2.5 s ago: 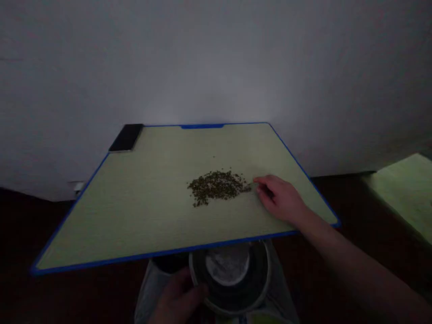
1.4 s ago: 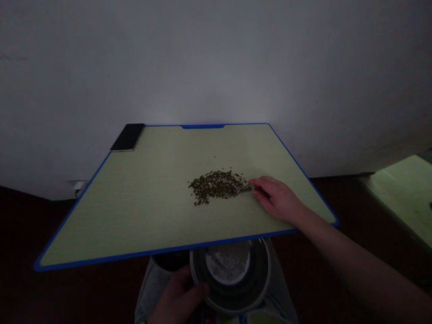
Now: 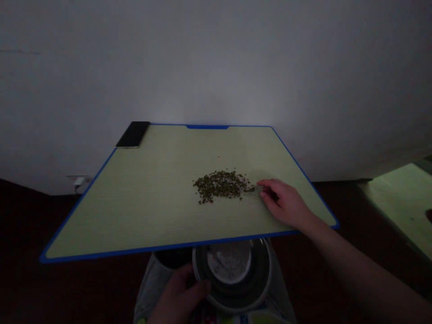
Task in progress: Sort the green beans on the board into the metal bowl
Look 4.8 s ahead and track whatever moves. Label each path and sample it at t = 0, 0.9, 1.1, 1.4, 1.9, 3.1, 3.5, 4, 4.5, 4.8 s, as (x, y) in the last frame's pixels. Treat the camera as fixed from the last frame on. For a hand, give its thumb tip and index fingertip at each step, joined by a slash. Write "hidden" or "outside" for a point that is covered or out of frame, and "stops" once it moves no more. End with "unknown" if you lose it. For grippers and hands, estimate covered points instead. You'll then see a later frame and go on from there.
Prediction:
clear plastic protractor: (254, 192) (254, 194) (257, 188) (254, 190) (251, 194) (249, 193) (248, 189) stops
right hand: (263, 193)/(257, 186) (262, 192)/(254, 187) (264, 190)/(257, 184) (260, 192)/(252, 187) (258, 196)/(250, 190) (255, 196)/(248, 190) (252, 194)/(244, 188) stops

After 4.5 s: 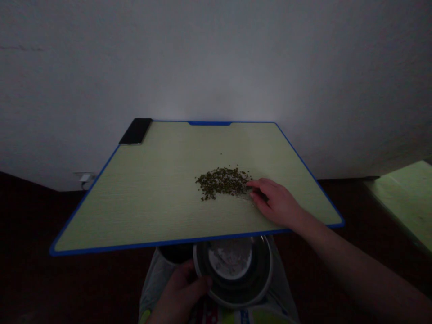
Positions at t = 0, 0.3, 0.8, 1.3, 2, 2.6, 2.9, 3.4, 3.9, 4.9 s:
clear plastic protractor: (248, 191) (248, 189) (250, 188) (250, 190) (248, 189) (245, 189) (244, 189) (244, 189) (260, 190) (236, 203)
right hand: (253, 193)/(245, 187) (254, 192)/(246, 186) (256, 191)/(249, 185) (255, 192)/(248, 187) (254, 193)/(246, 186) (251, 192)/(243, 186) (250, 192)/(241, 185) (249, 193)/(241, 186) (265, 193)/(259, 185) (240, 205)/(236, 197)

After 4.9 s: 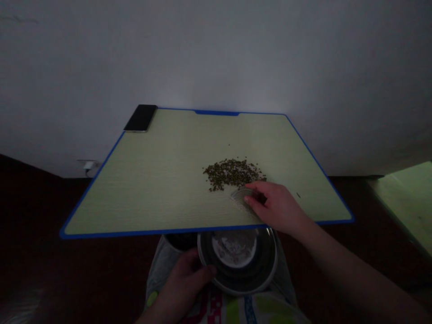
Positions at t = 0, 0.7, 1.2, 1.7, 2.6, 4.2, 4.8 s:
clear plastic protractor: (243, 194) (245, 223) (226, 215) (247, 198) (253, 186) (239, 181) (237, 181)
right hand: (248, 197)/(244, 189) (248, 226)/(239, 217) (232, 213)/(223, 203) (253, 202)/(247, 192) (260, 190)/(256, 181) (245, 183)/(239, 175) (243, 183)/(236, 175)

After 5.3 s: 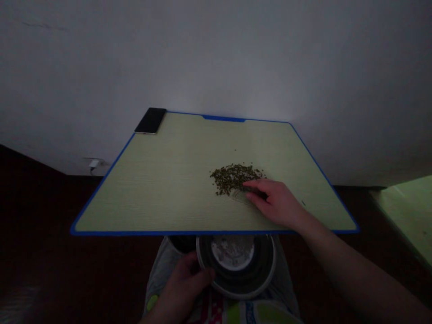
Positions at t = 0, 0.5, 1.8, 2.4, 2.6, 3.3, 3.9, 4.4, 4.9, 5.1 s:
clear plastic protractor: (241, 193) (238, 192) (237, 190) (241, 201) (247, 199) (225, 210) (225, 222) (240, 207) (245, 201) (252, 206)
right hand: (248, 194)/(241, 185) (244, 193)/(237, 185) (242, 191)/(235, 183) (248, 201)/(240, 192) (253, 200)/(247, 191) (230, 209)/(221, 201) (232, 221)/(222, 213) (249, 207)/(240, 199) (252, 203)/(244, 196) (260, 206)/(252, 198)

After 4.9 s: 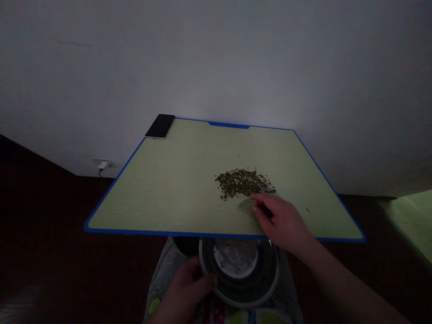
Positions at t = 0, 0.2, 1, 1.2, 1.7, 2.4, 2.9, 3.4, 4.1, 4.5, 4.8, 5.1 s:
clear plastic protractor: (249, 205) (256, 210) (293, 190) (291, 189) (277, 183) (258, 180) (248, 181) (261, 184) (279, 210) (282, 206) (286, 206) (287, 201)
metal bowl with white grains: (239, 263) (237, 261) (264, 258) (269, 257) (283, 255) (275, 264) (260, 265) (254, 260) (269, 257) (295, 260) (290, 251) (291, 243)
pile of green mung beans: (242, 183) (242, 183) (242, 183) (242, 183) (242, 183) (240, 185) (236, 188) stops
right hand: (256, 208)/(248, 200) (264, 210)/(256, 202) (300, 193)/(296, 187) (297, 190)/(293, 184) (282, 182)/(280, 180) (263, 179)/(260, 178) (253, 178)/(246, 177) (268, 180)/(259, 176) (299, 215)/(280, 208) (300, 213)/(282, 205) (306, 214)/(289, 205) (302, 206)/(285, 198)

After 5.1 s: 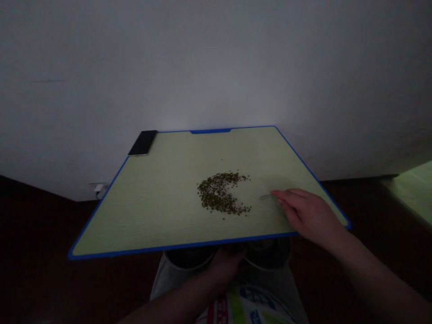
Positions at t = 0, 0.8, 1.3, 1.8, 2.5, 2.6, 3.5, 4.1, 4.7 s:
clear plastic protractor: (269, 199) (264, 201) (257, 204) (253, 211) (252, 206) (251, 206) (251, 208) (248, 208) (245, 216)
metal bowl with green beans: (190, 253) (190, 253) (189, 256) (195, 261) (211, 276) (214, 274) stops
left hand: (250, 248)/(248, 238) (181, 271)/(184, 275) (188, 266)/(187, 265) unknown
right hand: (283, 202)/(268, 196) (273, 197)/(262, 194) (266, 200)/(255, 197) (265, 207)/(253, 204) (261, 202)/(250, 200) (261, 203)/(250, 200) (260, 205)/(249, 203) (257, 204)/(247, 202) (252, 209)/(242, 206)

